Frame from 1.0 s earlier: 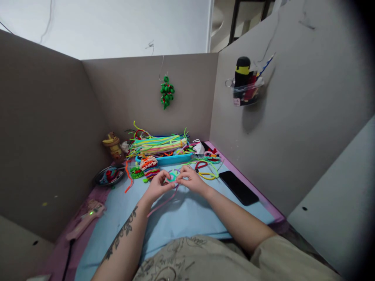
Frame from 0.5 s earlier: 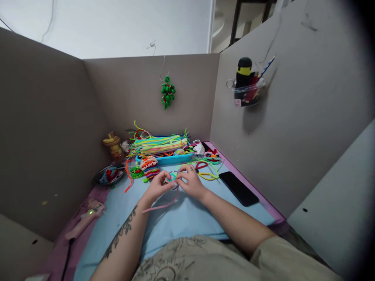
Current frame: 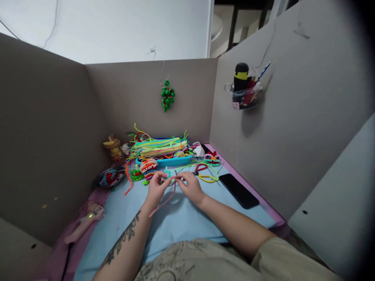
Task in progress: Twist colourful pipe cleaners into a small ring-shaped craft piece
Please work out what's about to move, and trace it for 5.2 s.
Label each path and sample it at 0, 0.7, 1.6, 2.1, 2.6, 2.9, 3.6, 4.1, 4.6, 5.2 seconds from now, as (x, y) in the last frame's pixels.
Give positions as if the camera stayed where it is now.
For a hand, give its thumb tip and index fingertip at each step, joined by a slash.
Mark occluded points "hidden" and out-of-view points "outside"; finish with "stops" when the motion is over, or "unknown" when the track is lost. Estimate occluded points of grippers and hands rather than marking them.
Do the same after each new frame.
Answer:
left hand: (171, 179)/(166, 178) (173, 180)/(168, 179) (174, 181)/(171, 180) (175, 182)/(172, 181) (174, 180)/(170, 176) (166, 174)/(162, 171) (171, 178)/(172, 174) (172, 179)/(168, 169) stops

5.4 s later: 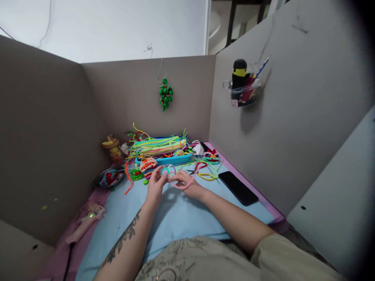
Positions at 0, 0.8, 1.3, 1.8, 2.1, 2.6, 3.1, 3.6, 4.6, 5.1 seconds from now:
teal and lilac pipe cleaner ring with pink tail: (169, 172) (172, 178) (172, 178) (174, 181) (175, 180) (174, 175) (172, 175) (172, 175) (172, 174) (168, 171)
left hand: (167, 173)/(163, 166) (173, 178)/(169, 171) (174, 179)/(169, 171) (176, 182)/(174, 172) (173, 177)/(169, 167) (176, 181)/(171, 170) (175, 180)/(173, 176) (175, 180)/(173, 176) (176, 179)/(169, 171) (170, 175)/(163, 171)
right hand: (177, 185)/(169, 180) (180, 173)/(178, 175) (177, 178)/(178, 179) (178, 177)/(179, 179) (178, 176)/(179, 179) (180, 172)/(180, 175) (179, 173)/(180, 173) (179, 173)/(181, 174) (178, 174)/(178, 176) (187, 170)/(186, 167)

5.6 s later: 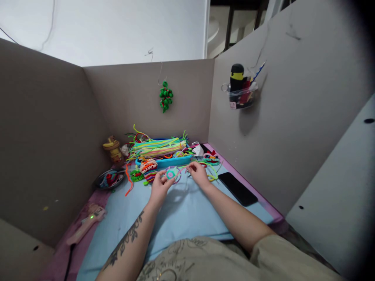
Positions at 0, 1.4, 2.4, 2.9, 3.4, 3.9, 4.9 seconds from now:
teal and lilac pipe cleaner ring with pink tail: (172, 174) (171, 173) (164, 170) (172, 174) (173, 175) (175, 176) (170, 176)
right hand: (188, 167)/(188, 168) (181, 176)/(180, 172) (172, 190)/(175, 193) (179, 174)/(181, 174) (179, 177)/(177, 178) (178, 179)/(181, 182) (178, 175)/(176, 178)

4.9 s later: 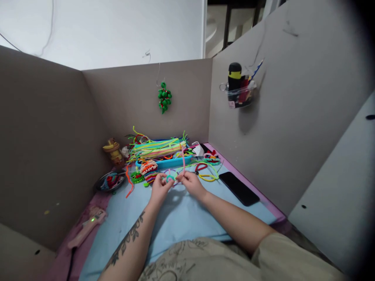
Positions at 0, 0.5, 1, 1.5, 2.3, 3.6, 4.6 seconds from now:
teal and lilac pipe cleaner ring with pink tail: (171, 177) (170, 176) (176, 180) (177, 183) (176, 176) (174, 176) (179, 179)
left hand: (174, 180)/(167, 177) (173, 179)/(167, 176) (177, 183)/(172, 178) (180, 187)/(176, 180) (179, 184)/(177, 178) (178, 182)/(172, 176) (179, 185)/(175, 180)
right hand: (178, 176)/(176, 179) (175, 182)/(175, 179) (178, 178)/(179, 177) (179, 179)/(181, 181) (182, 173)/(182, 175) (180, 174)/(181, 176) (186, 171)/(182, 170)

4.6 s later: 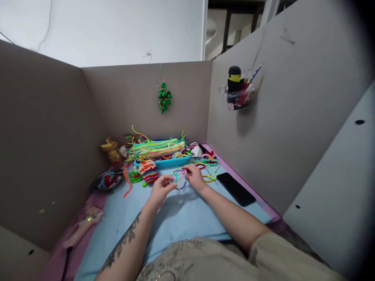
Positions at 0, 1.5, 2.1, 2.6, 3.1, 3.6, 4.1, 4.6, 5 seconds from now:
teal and lilac pipe cleaner ring with pink tail: (178, 179) (173, 176) (177, 180) (176, 179) (170, 175) (169, 174) (160, 171) (170, 174) (171, 174)
left hand: (177, 184)/(173, 180) (175, 182)/(172, 179) (176, 184)/(173, 181) (177, 184)/(174, 181) (174, 181)/(170, 179) (173, 181)/(169, 178) (159, 173)/(155, 173) (174, 181)/(170, 179) (175, 181)/(171, 180)
right hand: (185, 171)/(181, 170) (178, 179)/(178, 174) (183, 169)/(183, 170) (183, 170)/(185, 170) (178, 178)/(177, 176) (173, 185)/(175, 175) (172, 202)/(166, 198) (177, 179)/(178, 178) (177, 178)/(177, 177)

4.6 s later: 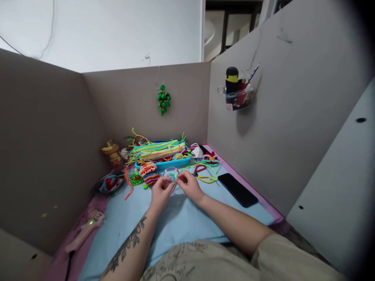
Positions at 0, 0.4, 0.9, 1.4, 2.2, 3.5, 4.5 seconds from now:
right hand: (177, 180)/(178, 179) (178, 180)/(178, 179) (177, 181)/(177, 181) (178, 181)/(178, 183) (177, 184)/(174, 185) (181, 175)/(181, 177) (180, 175)/(182, 181)

